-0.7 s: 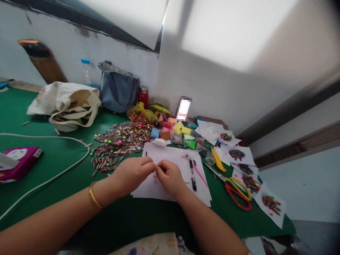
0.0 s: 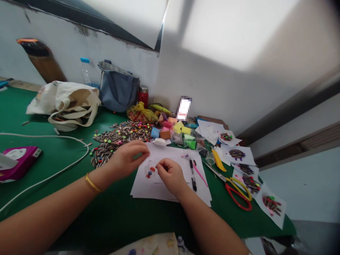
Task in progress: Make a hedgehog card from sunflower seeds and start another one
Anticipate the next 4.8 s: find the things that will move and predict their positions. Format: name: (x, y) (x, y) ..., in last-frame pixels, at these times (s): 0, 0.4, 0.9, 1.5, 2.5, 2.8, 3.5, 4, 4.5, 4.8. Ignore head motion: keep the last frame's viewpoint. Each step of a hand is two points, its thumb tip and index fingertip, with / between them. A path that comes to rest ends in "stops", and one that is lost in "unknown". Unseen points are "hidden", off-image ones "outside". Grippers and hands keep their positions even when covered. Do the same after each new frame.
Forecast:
small clear plastic bag of colored clay balls: (150, 172) (151, 171) (153, 169) (157, 165) (157, 165) (158, 165) (158, 165) (158, 164) (158, 164) (161, 165)
left hand: (147, 154)/(149, 155) (141, 138)/(139, 139) (138, 134)/(137, 135) (151, 144)/(149, 145) (147, 139)/(150, 140) (147, 139)/(148, 141) (142, 138)/(143, 137) (145, 139)/(145, 141) (161, 155)/(163, 155) (161, 160)/(159, 163)
right hand: (158, 166)/(157, 171) (160, 165)/(159, 169) (162, 164)/(161, 167) (166, 160)/(165, 165) stops

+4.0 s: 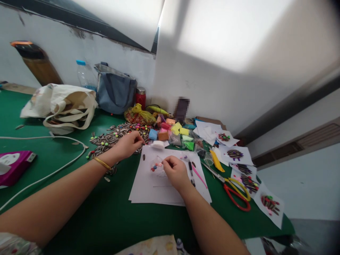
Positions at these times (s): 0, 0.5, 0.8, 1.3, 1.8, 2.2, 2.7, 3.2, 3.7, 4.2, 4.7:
left hand: (143, 141)/(142, 143) (159, 157)/(161, 157) (159, 162)/(157, 165) (157, 161)/(158, 162) (142, 146)/(142, 148) (146, 144)/(149, 146) (158, 155)/(159, 156) (161, 163)/(153, 164) (148, 141)/(149, 142) (152, 143)/(151, 144) (145, 140)/(146, 142)

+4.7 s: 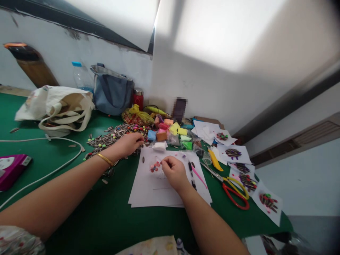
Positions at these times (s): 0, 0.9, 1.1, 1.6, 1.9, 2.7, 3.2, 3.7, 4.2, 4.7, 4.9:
left hand: (143, 141)/(143, 143) (140, 151)/(139, 152) (140, 153)/(139, 155) (146, 154)/(147, 154) (156, 165)/(155, 168) (151, 171)/(154, 171) (137, 151)/(139, 152) (145, 151)/(145, 153) (151, 165)/(148, 167) (125, 150)/(129, 149) (115, 145)/(119, 145)

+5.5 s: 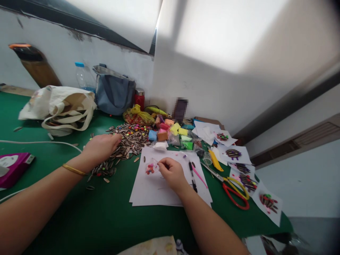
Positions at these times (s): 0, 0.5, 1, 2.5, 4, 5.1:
small clear plastic bag of colored clay balls: (150, 168) (148, 169) (141, 180) (145, 178) (149, 179) (146, 177)
dark sunflower seed: hidden (140, 149) (150, 166) hidden (152, 164) (149, 162)
left hand: (120, 142)/(118, 143) (139, 150)/(138, 153) (148, 165)/(147, 168) (148, 172)/(147, 173) (149, 172)/(146, 174) (145, 169)/(143, 171)
right hand: (160, 164)/(159, 167) (157, 166)/(155, 169) (150, 173)/(147, 175) (153, 169)/(149, 173) (153, 167)/(152, 166) (150, 166)/(149, 165)

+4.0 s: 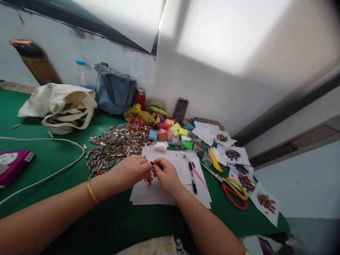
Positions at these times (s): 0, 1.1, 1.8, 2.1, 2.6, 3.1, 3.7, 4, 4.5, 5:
small clear plastic bag of colored clay balls: (149, 178) (146, 176) (142, 179) stops
dark sunflower seed: (152, 163) (150, 162) (147, 158) (154, 160) stops
left hand: (149, 172)/(146, 173) (146, 168)/(143, 171) (141, 170)/(140, 174) stops
right hand: (154, 166)/(152, 166) (150, 165)/(149, 165) (146, 161)/(143, 159) (171, 126)/(171, 125) (173, 111)/(183, 113) (174, 111)/(185, 112) (178, 117)/(182, 115) (176, 112)/(182, 114) stops

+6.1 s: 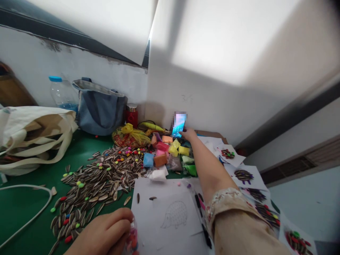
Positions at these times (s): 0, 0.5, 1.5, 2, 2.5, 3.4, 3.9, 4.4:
small clear plastic bag of colored clay balls: (133, 239) (133, 240) (133, 240) (135, 235) (139, 230) (149, 243) (147, 245) (152, 246)
left hand: (127, 230)/(130, 236) (127, 232)/(131, 236) (124, 232)/(130, 233) (124, 242)/(135, 236) (127, 238)/(138, 231) outside outside/(147, 254) outside
right hand: (179, 132)/(181, 131) (178, 130)/(182, 131) (177, 138)/(174, 138) (132, 244)/(125, 224) (139, 238)/(129, 219) outside/(134, 213) outside/(135, 239) (142, 250)/(141, 242)

